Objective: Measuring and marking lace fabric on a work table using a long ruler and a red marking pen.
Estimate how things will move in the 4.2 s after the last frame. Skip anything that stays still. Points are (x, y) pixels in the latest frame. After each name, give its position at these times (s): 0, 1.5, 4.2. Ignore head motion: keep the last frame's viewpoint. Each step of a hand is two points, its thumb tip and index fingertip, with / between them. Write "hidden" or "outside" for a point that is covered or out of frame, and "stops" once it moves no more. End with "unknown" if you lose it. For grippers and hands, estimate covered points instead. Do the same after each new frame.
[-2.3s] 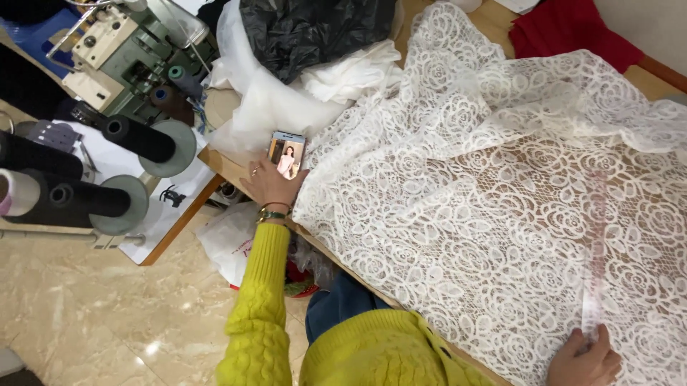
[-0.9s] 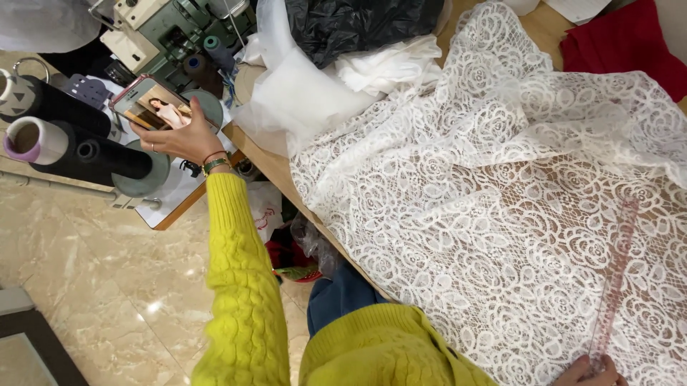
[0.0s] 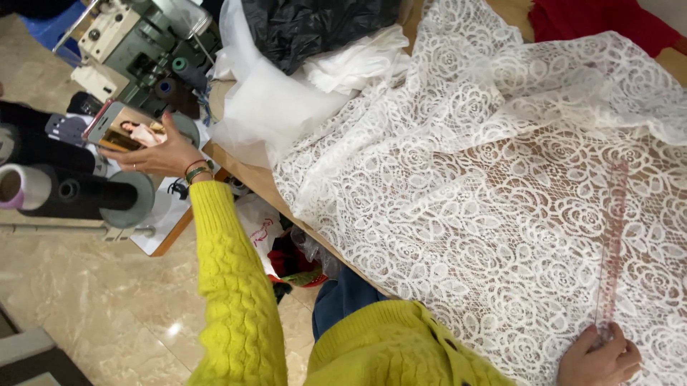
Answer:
smartphone: (129, 131) (141, 135) (150, 134)
left hand: (163, 109)/(96, 152) (147, 139)/(139, 127) (436, 291)/(436, 251)

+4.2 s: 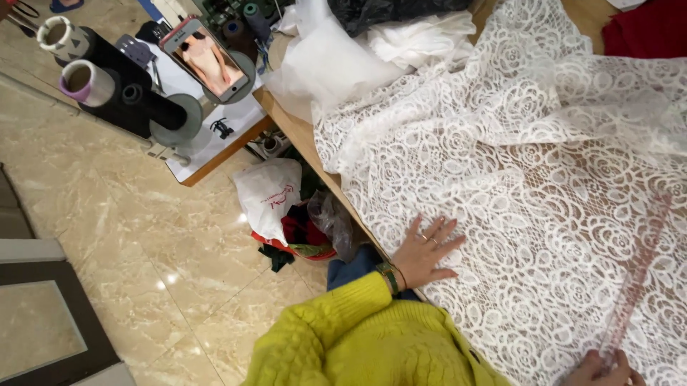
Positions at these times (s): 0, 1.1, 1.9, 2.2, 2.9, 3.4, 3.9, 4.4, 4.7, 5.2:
long clear ruler with red markings: hidden (631, 303) (620, 382) (644, 381) (584, 296) (566, 282) (564, 282) (520, 282) (551, 280) (523, 279)
left hand: (457, 276)/(465, 236) (421, 345)/(427, 312) outside outside (549, 377)/(556, 365) (488, 279)/(480, 243) (505, 294)/(494, 254) (533, 345)/(539, 350) (548, 375)/(551, 369) (529, 350)/(536, 351)

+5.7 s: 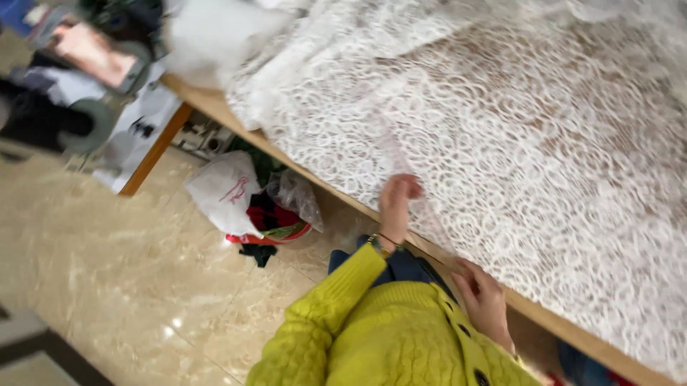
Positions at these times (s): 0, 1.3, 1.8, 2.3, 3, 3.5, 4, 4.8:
long clear ruler with red markings: (413, 188) (470, 170) (594, 292) (597, 289) (594, 289) (595, 289) (612, 285) (576, 243)
left hand: (405, 181)/(415, 180) (465, 261)/(467, 260) (486, 269)/(490, 270) (511, 273)/(513, 274) (505, 268)/(506, 268) (505, 270)/(506, 269) (504, 271)/(503, 269) (485, 231)/(485, 228)
right hand: (456, 279)/(459, 261) (469, 269)/(473, 257) (557, 363)/(573, 351) (562, 352)/(571, 340) (561, 362)/(570, 352) (563, 361)/(572, 351) (578, 355)/(591, 343) (566, 324)/(574, 309)

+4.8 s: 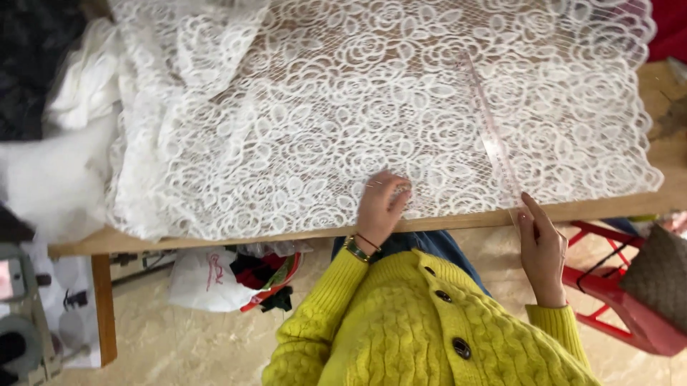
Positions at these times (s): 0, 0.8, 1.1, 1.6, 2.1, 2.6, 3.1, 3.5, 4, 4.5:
long clear ruler with red markings: (492, 139) (409, 98) (406, 87) (405, 104) (400, 109) (398, 112) (379, 140) (393, 159) (432, 146) (238, 160)
left hand: (407, 191)/(407, 186) (303, 211)/(294, 204) (300, 221)/(290, 212) (207, 172)/(198, 175) (193, 181)/(177, 184) (172, 192)/(166, 195) (293, 180)/(248, 153) (297, 184)/(242, 148) (295, 176)/(255, 151) (313, 212)/(328, 201)
right hand: (527, 217)/(526, 197) (403, 99)/(375, 88) (389, 82)/(365, 66) (371, 100)/(365, 90) (369, 104)/(360, 94) (369, 108)/(360, 99) (366, 138)/(366, 135) (381, 161)/(380, 159) (429, 154)/(428, 145) (357, 232)/(348, 217)

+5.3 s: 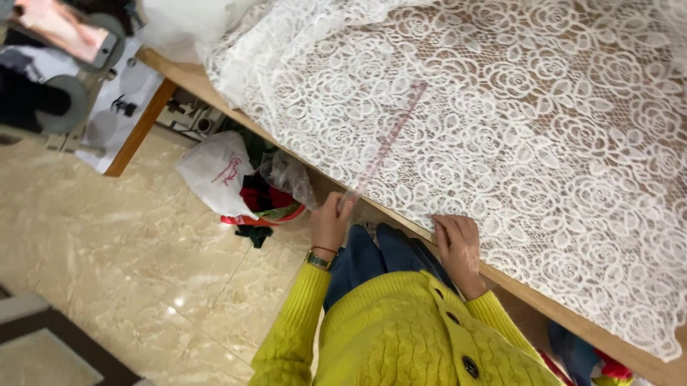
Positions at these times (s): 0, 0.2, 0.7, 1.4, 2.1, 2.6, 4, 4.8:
long clear ruler with red markings: (349, 199) (344, 199) (348, 203) (341, 208) (341, 208) (339, 208) (370, 129) (520, 145)
left hand: (350, 202)/(344, 204) (346, 198)/(342, 195) (353, 206)/(356, 185) (348, 205)/(350, 187) (348, 207)/(345, 190) (348, 207)/(343, 193) (383, 141)/(380, 104) (482, 253)/(492, 235)
right hand: (437, 224)/(433, 217) (437, 224)/(433, 218) (436, 224)/(432, 218) (433, 225)/(428, 219) (434, 225)/(429, 220) (434, 224)/(429, 219) (472, 251)/(464, 224) (518, 270)/(524, 256)

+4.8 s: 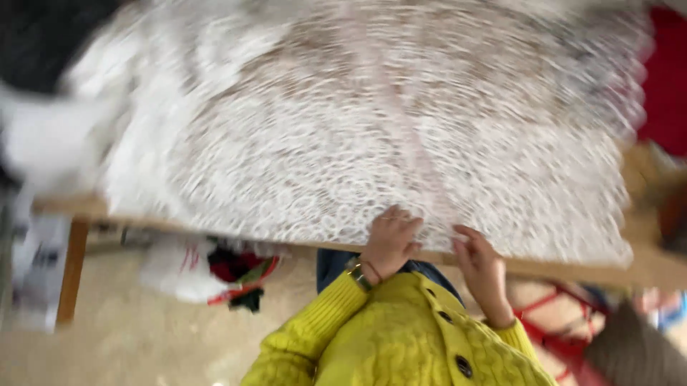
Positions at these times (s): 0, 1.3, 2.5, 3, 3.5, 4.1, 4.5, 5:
long clear ruler with red markings: (406, 134) (307, 164) (483, 171) (613, 236) (621, 245) (618, 241) (565, 201) (585, 293)
left hand: (423, 241)/(423, 221) (394, 234)/(384, 208) (294, 164)/(275, 150) (276, 143)/(276, 143) (278, 141)/(266, 142) (228, 143)/(224, 144) (324, 166)/(307, 142) (326, 162)/(308, 137)
right hand: (456, 244)/(455, 229) (400, 225)/(394, 193) (510, 218)/(524, 214) (607, 229)/(613, 235) (613, 238)/(617, 246) (610, 242)/(619, 247) (551, 247)/(555, 255) (576, 346)/(588, 329)

